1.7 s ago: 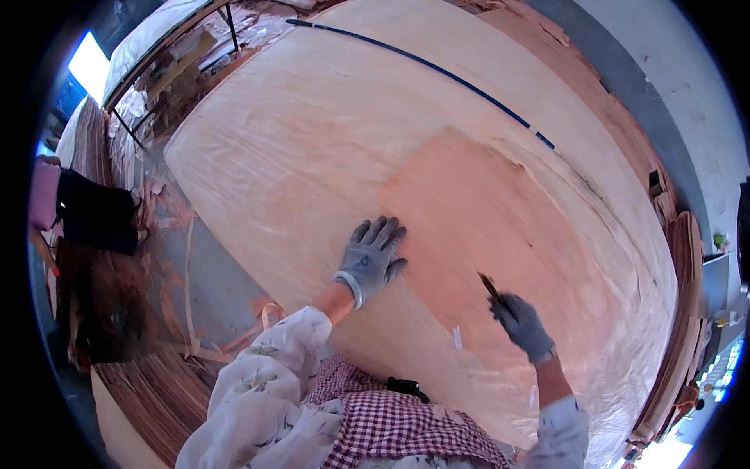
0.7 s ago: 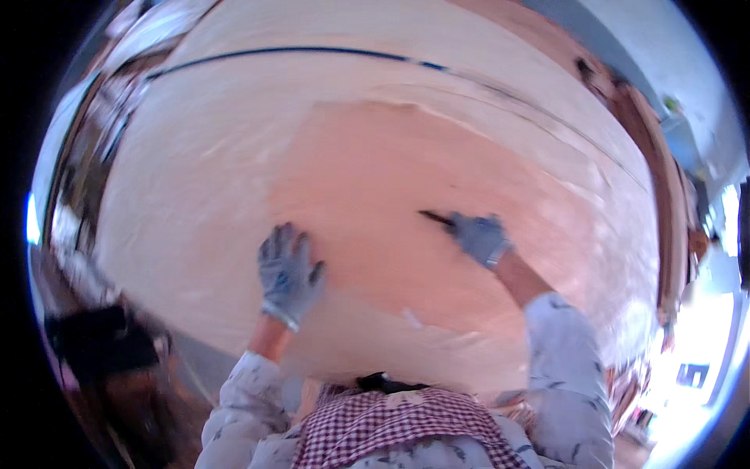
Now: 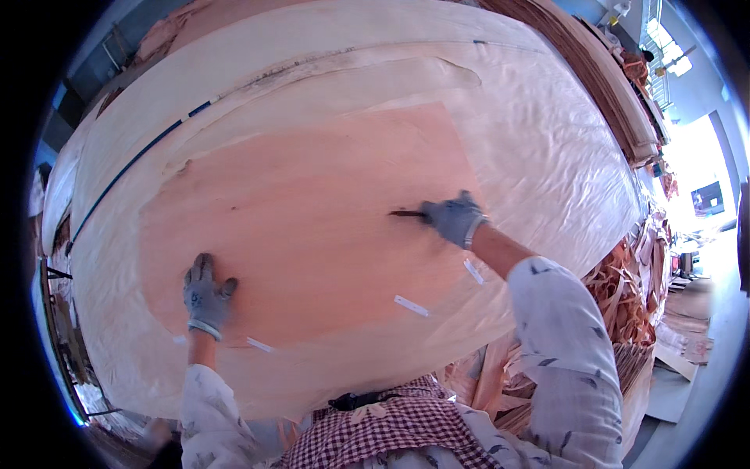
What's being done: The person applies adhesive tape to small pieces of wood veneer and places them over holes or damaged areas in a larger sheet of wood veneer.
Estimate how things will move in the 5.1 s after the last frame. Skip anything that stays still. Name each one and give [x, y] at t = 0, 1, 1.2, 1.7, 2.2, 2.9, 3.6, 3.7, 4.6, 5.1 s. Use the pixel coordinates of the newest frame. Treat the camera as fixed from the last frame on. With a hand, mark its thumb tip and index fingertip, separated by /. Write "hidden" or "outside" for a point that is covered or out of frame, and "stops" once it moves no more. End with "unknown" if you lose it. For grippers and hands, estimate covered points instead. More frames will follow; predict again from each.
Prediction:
black utility knife: [411, 213] [410, 266] [412, 263] [408, 270] [407, 265] [417, 255] [469, 380] [476, 381] [539, 265] [497, 229]
wide reddish veneer piece: [311, 188] [311, 188] [311, 188] [313, 186] [334, 161] [127, 300] hidden hidden hidden hidden
white adhesive tape strip: hidden hidden hidden hidden hidden hidden hidden hidden [520, 278] [493, 291]
left hand: [234, 282]/[205, 258] [233, 256]/[216, 242] [239, 214]/[222, 192] [241, 185]/[231, 163] [205, 154]/[200, 151] [138, 427]/[133, 429] [159, 351]/[142, 335] [197, 312]/[185, 289] [448, 301]/[457, 276] [470, 260]/[481, 232]
right hand: [433, 220]/[433, 220] [418, 279]/[424, 266] [413, 280]/[422, 267] [409, 285]/[421, 272] [411, 281]/[421, 268] [421, 268]/[427, 256] [469, 396]/[454, 387] [473, 397]/[461, 383] [528, 284]/[521, 279] [490, 247]/[488, 244]

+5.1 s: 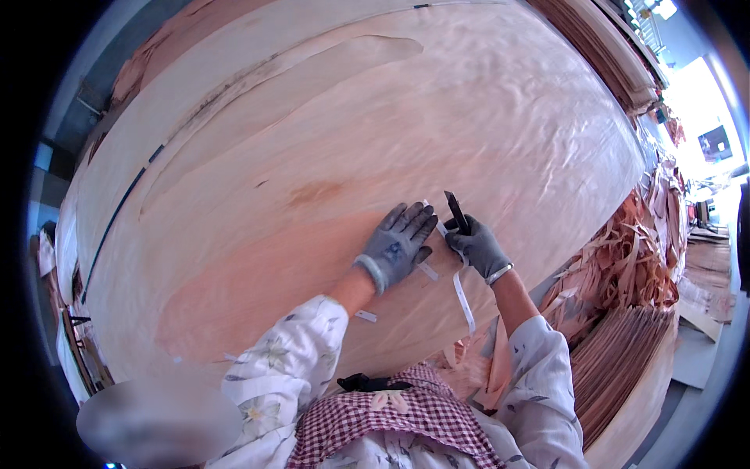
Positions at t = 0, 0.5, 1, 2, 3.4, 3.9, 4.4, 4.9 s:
black utility knife: [457, 213] [404, 239] [327, 203] [177, 278] [172, 345] [254, 451] [459, 465] [423, 419]
large pale veneer sheet: [270, 147] [270, 147] [270, 147] [270, 147] [270, 147] [206, 207] [226, 184] [243, 156]
white adhesive tape strip: [459, 285] [418, 289] [389, 269] [213, 314] [195, 358] [235, 452] outside hidden
left hand: [426, 253]/[434, 221] [430, 241]/[433, 227] [318, 248]/[311, 221] [188, 325]/[177, 307] [178, 351]/[165, 335] [212, 415]/[211, 411] [208, 410]/[220, 411] [214, 404]/[223, 408]
right hand: [450, 235]/[449, 231] [397, 262]/[393, 254] [327, 225]/[336, 220] [183, 295]/[185, 290] [173, 358]/[178, 354] [261, 458]/[243, 432] outside/[455, 464] [416, 432]/[421, 422]

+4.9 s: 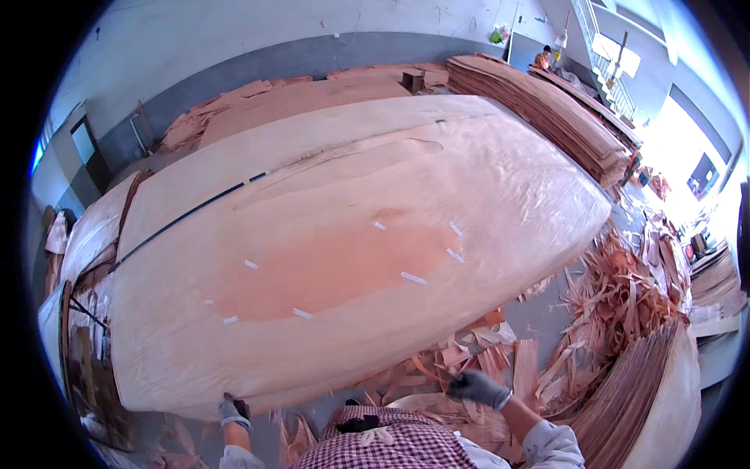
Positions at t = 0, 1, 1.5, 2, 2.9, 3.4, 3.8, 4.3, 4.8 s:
black utility knife: [455, 379] [489, 327] [497, 363] [484, 365] [410, 388] [412, 377] [444, 346] [436, 366] [423, 392]
large pale veneer sheet: [328, 188] [329, 208] [321, 218] [321, 218] [321, 218] [321, 218] [321, 218] [327, 229] [331, 229]
long blue and white pole: [258, 177] [258, 177] [258, 177] [258, 177] [263, 201] [256, 188] stops
left hand: [223, 392]/[231, 399] [223, 407]/[230, 411] [240, 428]/[242, 429] [248, 383]/[246, 377] [196, 242]/[197, 234] [193, 220]/[192, 211] [156, 327]/[153, 329] [167, 390]/[175, 390] [165, 409]/[173, 410]
right hand: [449, 393]/[453, 388] [475, 329]/[475, 331] [484, 369]/[480, 371] [471, 373]/[467, 374] [394, 397]/[391, 397] [394, 387]/[391, 388] [427, 350]/[424, 352] [425, 375]/[418, 378] [412, 400]/[407, 404]

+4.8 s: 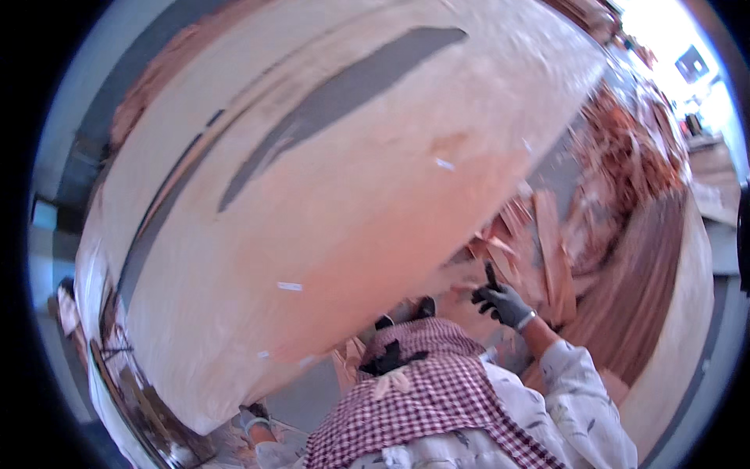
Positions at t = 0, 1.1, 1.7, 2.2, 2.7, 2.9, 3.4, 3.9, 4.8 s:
black utility knife: [491, 278] [513, 294] [468, 285] [462, 286] [464, 256] [465, 238] [467, 156] [475, 158] [442, 143]
large pale veneer sheet: [322, 123] [347, 156] stops
leaf-shaped veneer piece: hidden [433, 287] [433, 287] [431, 288] [518, 275] [598, 238] [409, 134] [399, 167] [365, 171]
left hand: [239, 403]/[245, 398] [481, 148]/[488, 128] [492, 154]/[488, 129] [494, 155]/[484, 128] [496, 158]/[497, 133] [504, 164]/[504, 139] [382, 227]/[374, 212] [392, 214]/[371, 194] [364, 198]/[360, 189]
right hand: [484, 291]/[477, 295] [510, 303]/[504, 301] [471, 285]/[470, 280] [471, 293]/[469, 292] [543, 294]/[535, 293] [596, 246]/[593, 244] [493, 141]/[472, 134] [489, 153]/[467, 143] [454, 139]/[443, 134]

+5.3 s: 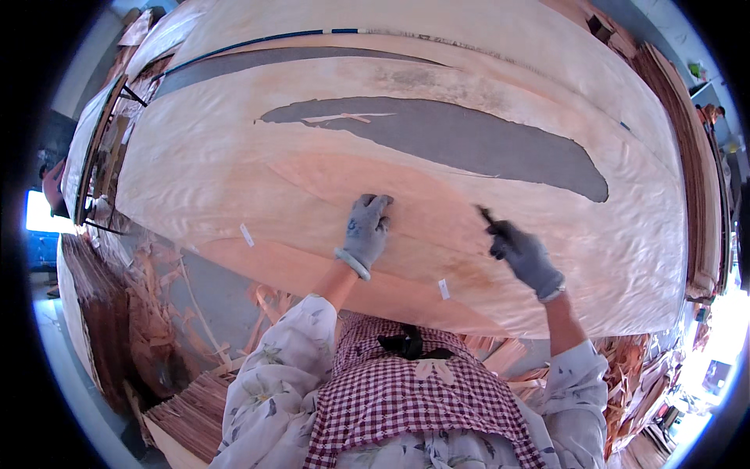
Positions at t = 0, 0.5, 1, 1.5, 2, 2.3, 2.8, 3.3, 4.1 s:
black utility knife: [490, 220] [426, 234] [488, 218] [459, 220] [527, 227] [485, 221] [453, 261] [458, 221] [483, 375]
leaf-shaped veneer piece: [381, 190] [380, 190] [380, 190] [380, 190] [380, 190] [380, 190] [374, 194] [345, 219] hidden
left hand: [385, 219]/[390, 205] [399, 220]/[388, 204] [410, 223]/[388, 203] [411, 224]/[389, 203] [417, 217]/[394, 196] [398, 217]/[374, 191] [395, 219]/[401, 196] [341, 242]/[341, 229] [315, 243]/[320, 229]
right hand: [493, 243]/[495, 237] [444, 249]/[449, 243] [500, 229]/[506, 224] [480, 231]/[479, 224] [521, 251]/[513, 238] [485, 243]/[487, 224] [455, 273]/[445, 266] [452, 235]/[447, 237] [476, 396]/[469, 382]

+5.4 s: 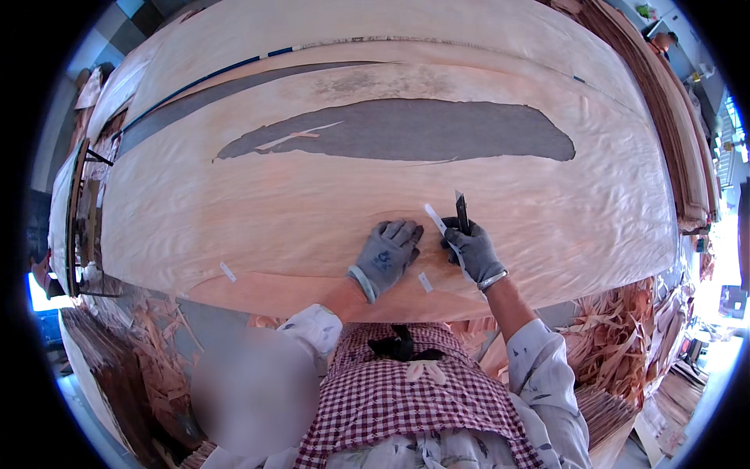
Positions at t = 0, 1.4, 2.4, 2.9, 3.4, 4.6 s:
black utility knife: [462, 213] [391, 203] [381, 293] [540, 437] [402, 467] [450, 395]
white adhesive tape strip: [449, 238] [429, 280] [363, 301] [507, 419] hidden hidden
left hand: [414, 254]/[421, 229] [363, 245]/[369, 220] [367, 259]/[378, 235] [315, 347]/[325, 333] outside [557, 247]/[569, 230]
right hand: [448, 230]/[444, 226] [383, 224]/[386, 222] [374, 319]/[367, 295] [505, 446]/[516, 422] outside/[394, 459] [449, 397]/[446, 396]

